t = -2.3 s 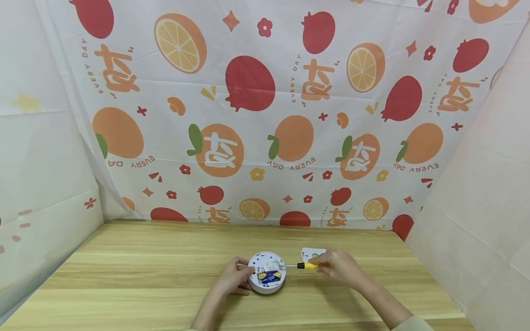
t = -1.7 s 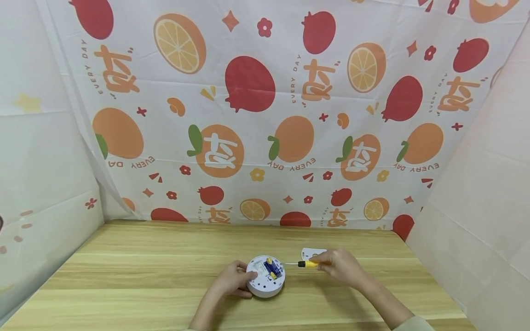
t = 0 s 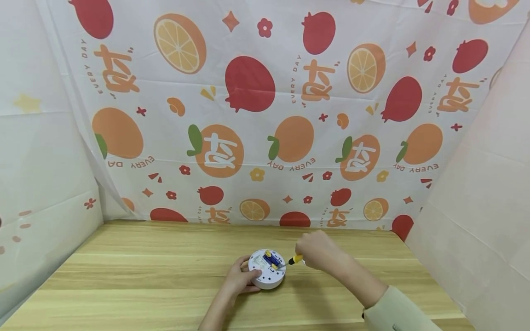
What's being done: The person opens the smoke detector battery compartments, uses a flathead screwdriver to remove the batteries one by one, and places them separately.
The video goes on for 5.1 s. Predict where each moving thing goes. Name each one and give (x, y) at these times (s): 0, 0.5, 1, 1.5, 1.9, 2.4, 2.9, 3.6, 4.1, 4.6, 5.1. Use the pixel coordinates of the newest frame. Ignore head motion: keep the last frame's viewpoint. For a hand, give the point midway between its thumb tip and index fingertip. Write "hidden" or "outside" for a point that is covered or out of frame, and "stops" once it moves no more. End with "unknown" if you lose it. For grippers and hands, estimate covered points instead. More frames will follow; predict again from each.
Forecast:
yellow-handled screwdriver: (296, 259) (295, 260) (297, 268) (301, 275) (302, 277) (301, 277) (301, 279) (303, 276) (307, 273) (317, 263) (329, 258)
right hand: (290, 259) (291, 257) (296, 274) (294, 280) (292, 282) (292, 284) (291, 284) (294, 282) (298, 280) (308, 270) (319, 264)

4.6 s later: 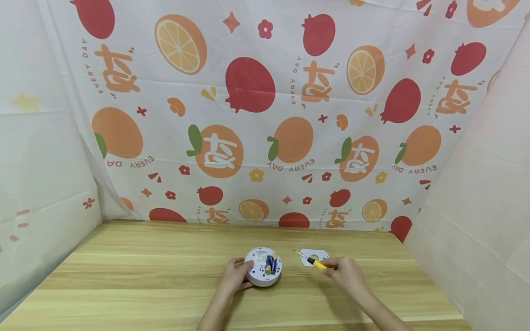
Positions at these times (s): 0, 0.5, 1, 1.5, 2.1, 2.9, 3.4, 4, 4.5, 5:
yellow-handled screwdriver: (316, 264) (328, 260) (340, 255) (348, 251) (355, 253) (353, 255) stops
right hand: (307, 270) (318, 264) (333, 260) (339, 258) (346, 260) (345, 262) (345, 263) (346, 259) (333, 251) (311, 248)

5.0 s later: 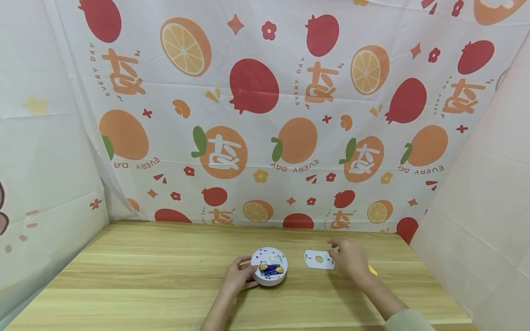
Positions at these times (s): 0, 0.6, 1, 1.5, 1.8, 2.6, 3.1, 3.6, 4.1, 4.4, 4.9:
blue and yellow battery: (274, 272) (274, 272) (274, 272) (271, 274) (270, 275) (275, 273) (276, 272) (281, 270) (288, 265) (296, 263) (305, 261)
right hand: (315, 249) (281, 260) (267, 268) (259, 276) (259, 277) (264, 278) (264, 277) (268, 274) (276, 268) (283, 267) (293, 265)

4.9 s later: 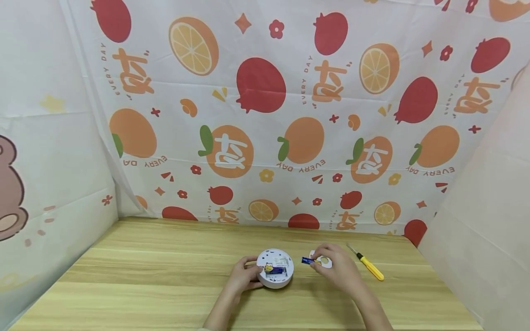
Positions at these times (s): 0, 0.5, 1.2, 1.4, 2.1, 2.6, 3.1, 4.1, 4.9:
blue and yellow battery: (311, 261) (317, 259) (336, 253) (340, 253) (343, 257) (347, 259) (350, 261) (355, 259) (352, 269)
right hand: (298, 265) (303, 264) (323, 257) (328, 257) (332, 260) (335, 262) (338, 265) (342, 262) (340, 271)

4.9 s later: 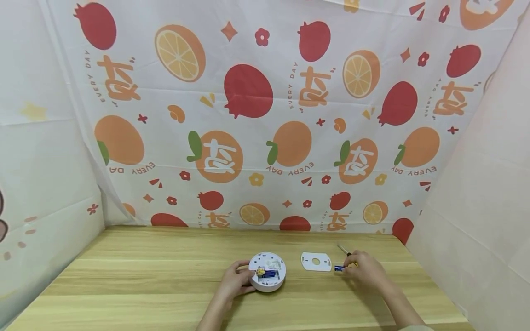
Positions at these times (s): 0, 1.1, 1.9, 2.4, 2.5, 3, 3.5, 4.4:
right hand: (331, 272) (329, 274) (329, 274) (327, 268) (324, 266) (301, 259) (279, 264) (254, 276)

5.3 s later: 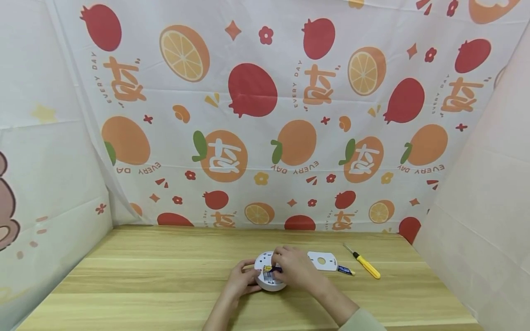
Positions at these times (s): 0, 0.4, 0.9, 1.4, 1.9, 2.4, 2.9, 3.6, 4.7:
blue and yellow battery: (273, 269) (282, 267) (293, 265) (302, 267) (311, 267) (323, 271) (335, 275) (345, 276) (346, 277)
right hand: (259, 272) (268, 270) (280, 269) (288, 270) (298, 270) (309, 274) (323, 278) (336, 279) (336, 279)

